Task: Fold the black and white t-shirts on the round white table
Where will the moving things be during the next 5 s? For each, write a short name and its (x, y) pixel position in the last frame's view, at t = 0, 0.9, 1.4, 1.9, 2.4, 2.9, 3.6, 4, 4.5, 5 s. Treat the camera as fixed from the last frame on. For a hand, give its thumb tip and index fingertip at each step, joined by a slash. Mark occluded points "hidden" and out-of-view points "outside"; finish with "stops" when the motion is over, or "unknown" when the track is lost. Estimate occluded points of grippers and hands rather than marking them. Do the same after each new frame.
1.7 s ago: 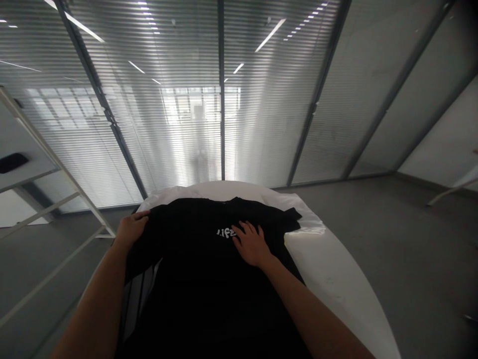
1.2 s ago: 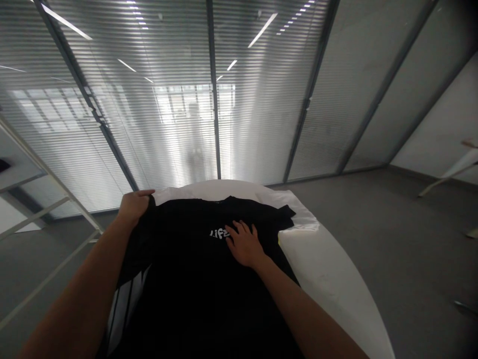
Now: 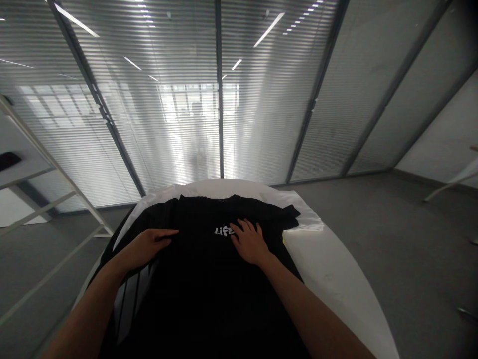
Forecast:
black t-shirt with white and yellow print: (214, 274) (216, 270) (218, 267) stops
left hand: (172, 242)/(179, 233) (203, 225)/(203, 215) (201, 225)/(202, 217) unknown
right hand: (233, 236)/(231, 225) (235, 234)/(232, 226) (294, 207)/(294, 212) (276, 208)/(276, 213) (287, 208)/(284, 202) (292, 210)/(287, 210) (261, 216)/(254, 212) (252, 221)/(250, 210) (246, 228)/(248, 216) (263, 212)/(261, 209)

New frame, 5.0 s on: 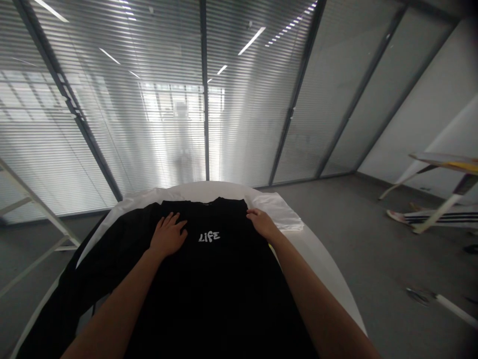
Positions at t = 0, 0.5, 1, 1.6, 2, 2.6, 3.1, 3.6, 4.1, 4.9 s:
black t-shirt with white and yellow print: (206, 276) (207, 277) (207, 277) (207, 277) (203, 278) (195, 282) (195, 283) (191, 287) (183, 285) (177, 288)
left hand: (185, 230)/(187, 222) (185, 230)/(187, 222) (186, 230)/(187, 222) (185, 230)/(187, 222) (191, 219)/(196, 217) (200, 228)/(200, 223) (196, 223)/(194, 229) (193, 219)/(191, 223) (174, 204)/(176, 204) (158, 215)/(156, 211)
right hand: (248, 214)/(246, 211) (247, 220)/(243, 222) (251, 222)/(248, 215) (247, 225)/(244, 226) (227, 235)/(219, 218) (209, 260)/(200, 233) (208, 265)/(196, 242) (235, 275)/(228, 274) (190, 273)/(180, 261) (200, 307)/(185, 294)

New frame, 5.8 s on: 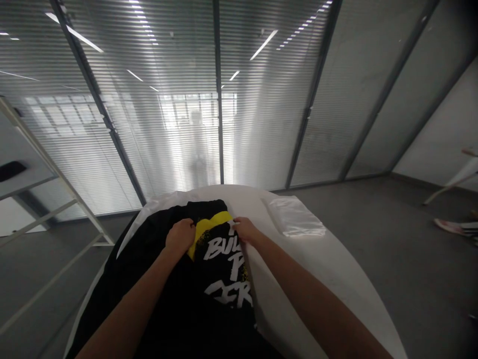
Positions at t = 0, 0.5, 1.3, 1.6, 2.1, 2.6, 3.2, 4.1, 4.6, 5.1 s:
black t-shirt with white and yellow print: (211, 289) (247, 263) (249, 269) (252, 268) (255, 272) (259, 273) (261, 274) (268, 286) (263, 284) (263, 291)
left hand: (193, 226)/(195, 227) (220, 221)/(221, 216) (212, 259)/(215, 241) (224, 267)/(227, 251) (230, 269)/(232, 254) (251, 275)/(250, 275) (260, 295)/(252, 276) (239, 299)/(237, 276) (244, 311)/(249, 291) (236, 324)/(250, 271)
right hand: (234, 228)/(229, 226) (260, 206)/(258, 200) (287, 279)/(278, 259) (299, 265)/(286, 254) (301, 302)/(281, 278) (288, 290)/(284, 284) (271, 312)/(259, 293) (342, 358)/(321, 327) (316, 345)/(300, 329) outside

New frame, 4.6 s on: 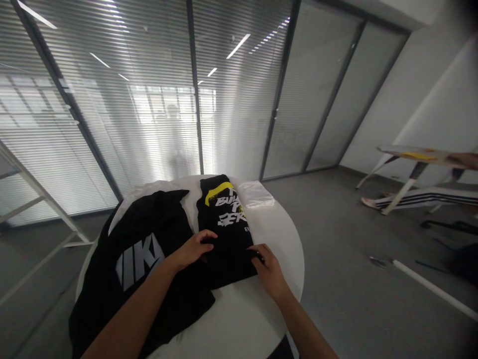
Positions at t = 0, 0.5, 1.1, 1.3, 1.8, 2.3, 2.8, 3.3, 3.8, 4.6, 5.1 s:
black t-shirt with white and yellow print: (226, 231) (225, 233) (222, 233) (223, 233) (223, 235) (221, 233) (223, 236) (221, 238) (217, 241) (222, 249) (221, 247)
left hand: (213, 248)/(217, 238) (207, 251)/(217, 224) (205, 242)/(212, 228) (209, 240)/(211, 234) (209, 233)/(207, 228) (205, 234)/(206, 229) (211, 213)/(209, 218) (208, 210)/(206, 208) (198, 215)/(197, 209) (197, 217)/(195, 219) (206, 207)/(207, 206)
right hand: (255, 257)/(247, 252) (253, 273)/(243, 263) (260, 284)/(246, 274) (260, 284)/(247, 277) (257, 288)/(248, 284) (253, 284)/(252, 281) (235, 294)/(223, 264) (205, 290)/(211, 273) (195, 292)/(186, 290) (265, 299)/(252, 284) (228, 230)/(225, 220)

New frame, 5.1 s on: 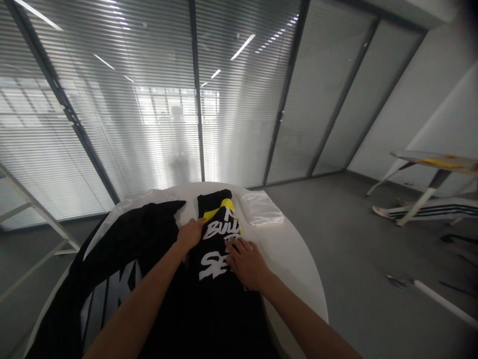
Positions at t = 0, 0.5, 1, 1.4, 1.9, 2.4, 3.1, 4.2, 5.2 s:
black t-shirt with white and yellow print: (220, 277) (217, 273) (217, 267) (218, 263) (215, 265) (215, 265) (214, 264) (217, 265) (218, 260)
left hand: (202, 223)/(204, 221) (198, 211)/(193, 209) (195, 209)/(196, 204) (205, 208)/(204, 202) (198, 204)/(196, 199) (207, 211)/(206, 204) (196, 205)/(193, 201) (196, 200)/(194, 201) (201, 195)/(202, 193)
right hand: (228, 257)/(225, 242) (230, 222)/(228, 216) (218, 224)/(220, 214) (220, 218)/(223, 208) (222, 220)/(225, 216) (223, 209)/(224, 201) (222, 208)/(224, 201) (224, 201)/(222, 198) (225, 194)/(225, 189)

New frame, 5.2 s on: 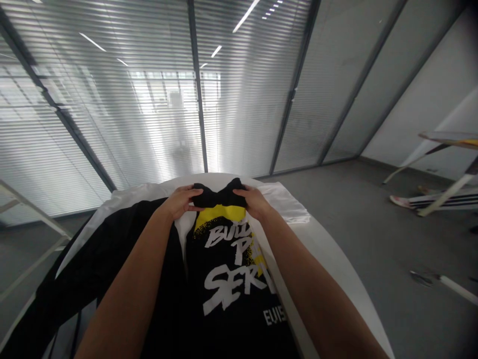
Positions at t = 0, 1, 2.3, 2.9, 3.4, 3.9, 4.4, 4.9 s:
left hand: (203, 191)/(204, 188) (200, 186)/(200, 182) (192, 218)/(196, 213) (193, 224)/(199, 227) unknown
right hand: (234, 190)/(234, 183) (246, 181)/(245, 179) (249, 200)/(248, 202) (252, 208)/(249, 213) (222, 217)/(227, 197) (231, 229)/(230, 200) (229, 210)/(233, 201) (234, 209)/(240, 212)

